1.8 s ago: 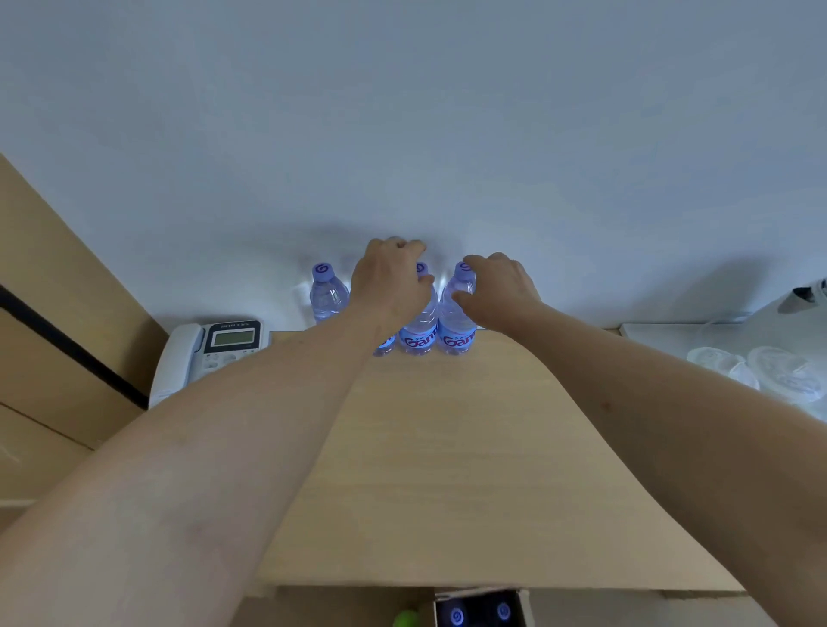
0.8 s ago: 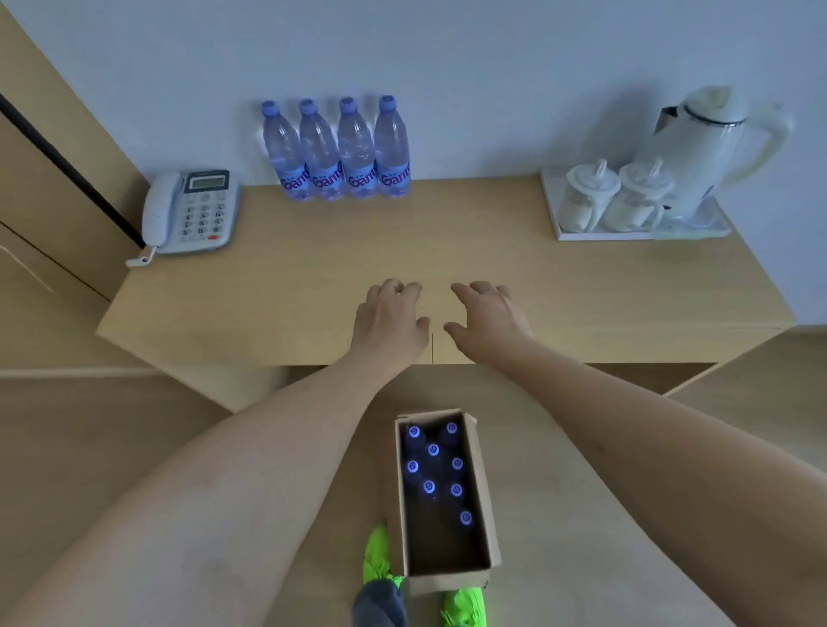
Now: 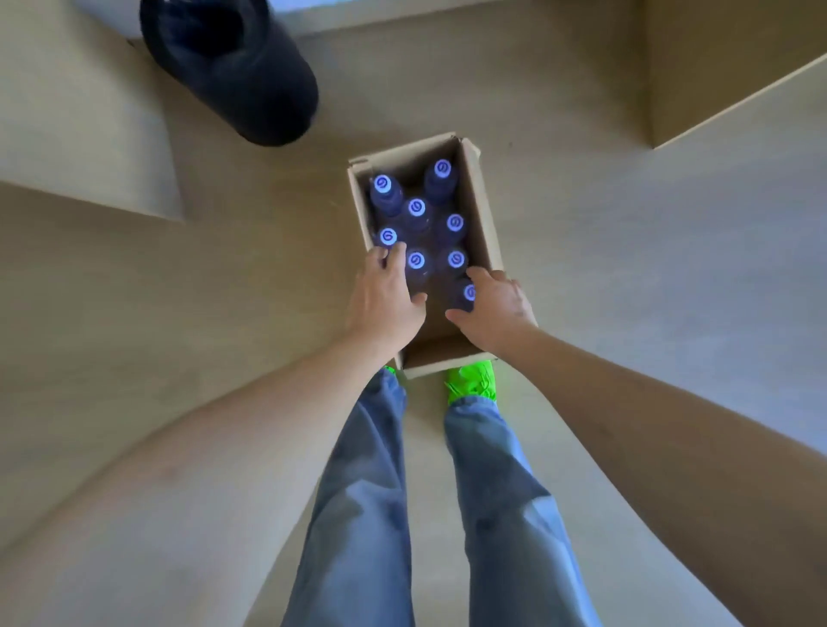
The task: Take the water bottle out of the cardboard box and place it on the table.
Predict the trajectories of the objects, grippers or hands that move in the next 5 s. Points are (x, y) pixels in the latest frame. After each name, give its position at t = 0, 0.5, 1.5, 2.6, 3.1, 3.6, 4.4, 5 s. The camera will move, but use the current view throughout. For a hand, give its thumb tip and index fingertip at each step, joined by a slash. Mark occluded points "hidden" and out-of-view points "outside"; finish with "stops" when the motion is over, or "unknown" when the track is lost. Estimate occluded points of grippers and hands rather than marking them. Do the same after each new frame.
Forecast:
clear water bottle with blue cap: (417, 266) (417, 266) (424, 274) (330, 86) hidden hidden hidden hidden
clear water bottle with blue cap: (468, 295) (468, 295) (448, 295) (470, 146) hidden hidden hidden hidden
left hand: (424, 296)/(401, 247) (439, 288)/(404, 260) (435, 285)/(419, 258) (394, 123)/(368, 69) unknown
right hand: (447, 311)/(470, 273) (449, 312)/(463, 287) (439, 308)/(449, 279) (451, 163)/(473, 135) unknown

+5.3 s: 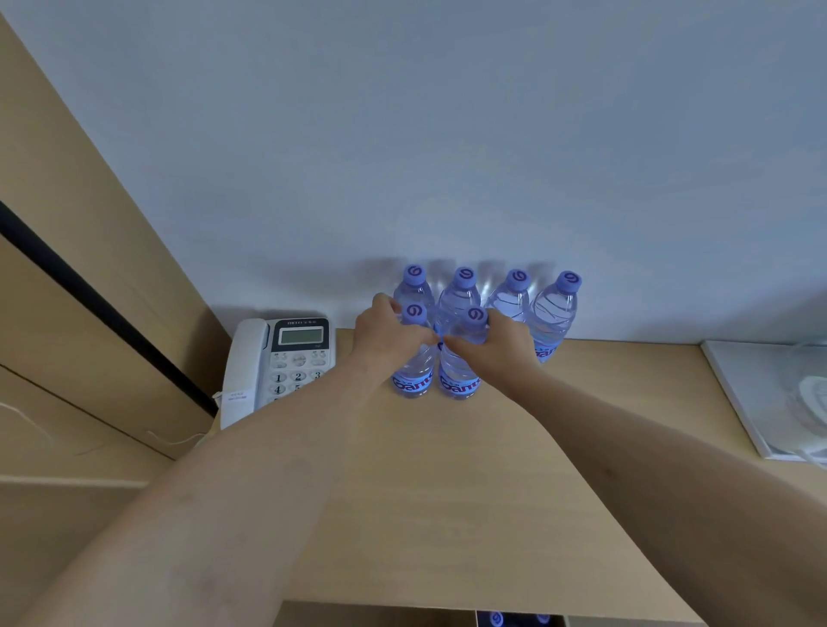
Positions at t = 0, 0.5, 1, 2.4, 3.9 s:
clear water bottle with blue cap: (413, 354) (413, 353) (414, 352) (396, 329) (396, 329)
clear water bottle with blue cap: (464, 356) (457, 354) (458, 352) (440, 322) (440, 322)
left hand: (439, 335)/(402, 311) (441, 333)/(401, 318) (444, 333)/(401, 319) (573, 471)/(517, 421) outside
right hand: (447, 336)/(471, 336) (438, 334)/(464, 332) (440, 337)/(466, 328) (577, 505)/(594, 430) outside

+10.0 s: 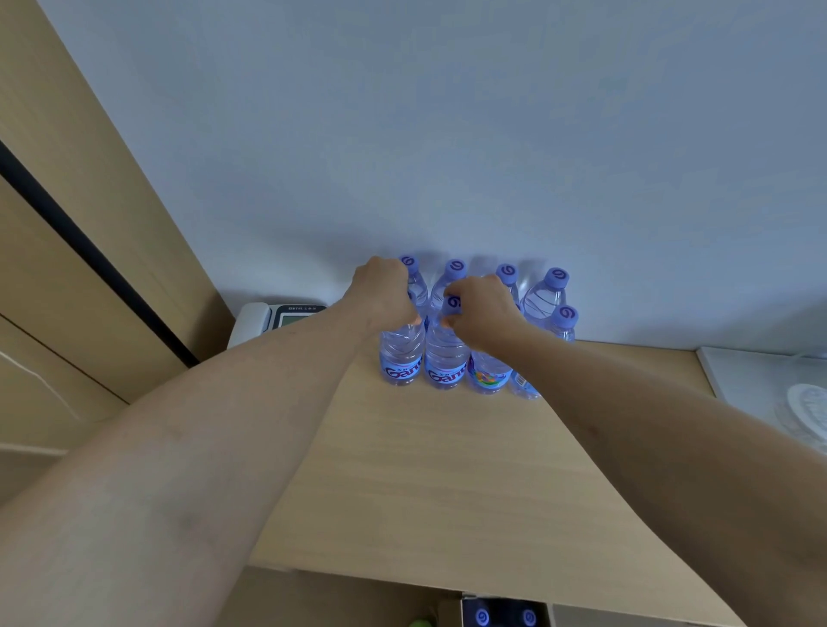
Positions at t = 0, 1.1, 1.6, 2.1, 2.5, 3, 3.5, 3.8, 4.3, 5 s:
clear water bottle with blue cap: (402, 344) (409, 359) stops
clear water bottle with blue cap: (490, 366) (496, 347) stops
clear water bottle with blue cap: (549, 346) (549, 346) (549, 346) (549, 346) (549, 346) (549, 346) (581, 363) (585, 362) (585, 359) (569, 356)
left hand: (417, 318)/(395, 303) (464, 292)/(461, 275) (474, 297)/(472, 289) (470, 296)/(465, 296) (477, 285)/(463, 298) (477, 270)/(459, 292) (507, 275)/(489, 289) (514, 279)/(512, 294) (512, 279)/(509, 295) (521, 283)/(508, 300)
right hand: (451, 316)/(459, 314) (501, 307)/(527, 311) (502, 313)/(513, 314) (502, 315)/(521, 310) (498, 319)/(523, 317) (498, 315)/(517, 314) (558, 321)/(562, 320) (553, 324)/(563, 317) (554, 325)/(588, 312) (557, 323)/(571, 324)

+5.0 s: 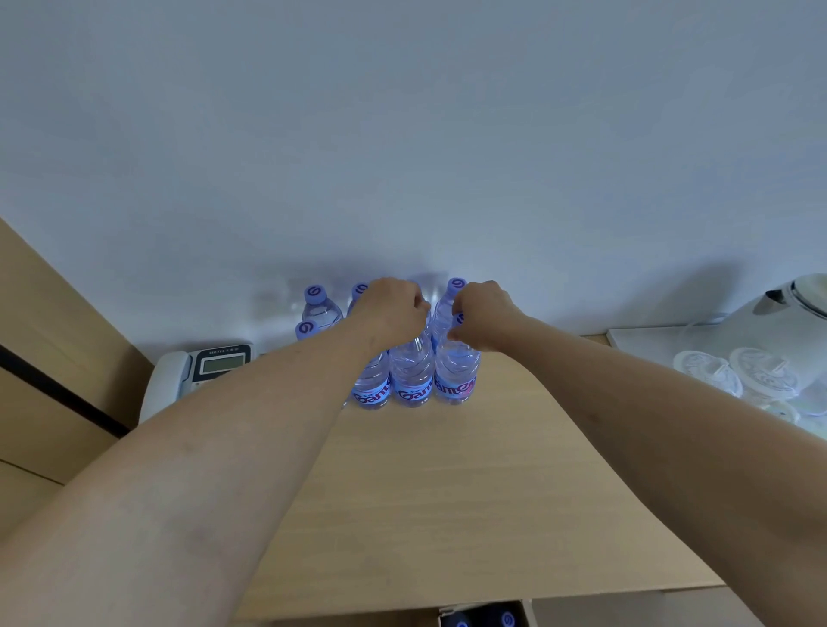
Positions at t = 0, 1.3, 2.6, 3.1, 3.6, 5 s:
left hand: (419, 297)/(410, 315) (424, 302)/(415, 312) outside/(618, 569) outside outside outside
right hand: (458, 330)/(468, 329) (459, 327)/(467, 332) outside/(680, 575) outside outside outside

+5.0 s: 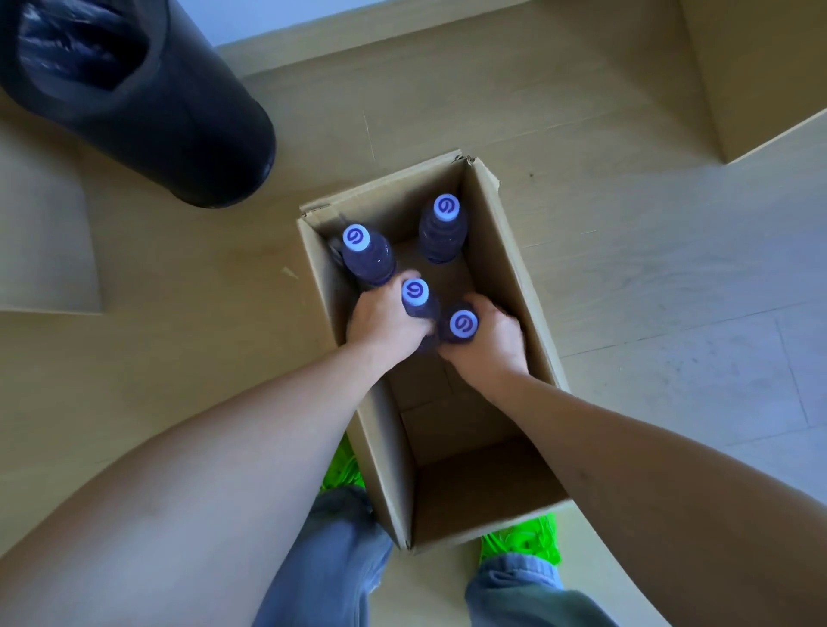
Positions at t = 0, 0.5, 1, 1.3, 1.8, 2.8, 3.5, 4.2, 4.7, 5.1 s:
clear water bottle with blue cap: (419, 305) (412, 251) hidden hidden hidden hidden hidden hidden hidden hidden
clear water bottle with blue cap: (460, 326) (536, 254) hidden hidden hidden hidden hidden hidden hidden hidden
left hand: (433, 323)/(419, 275) (456, 291)/(415, 208) unknown
right hand: (436, 344)/(464, 297) (481, 277)/(546, 233) unknown

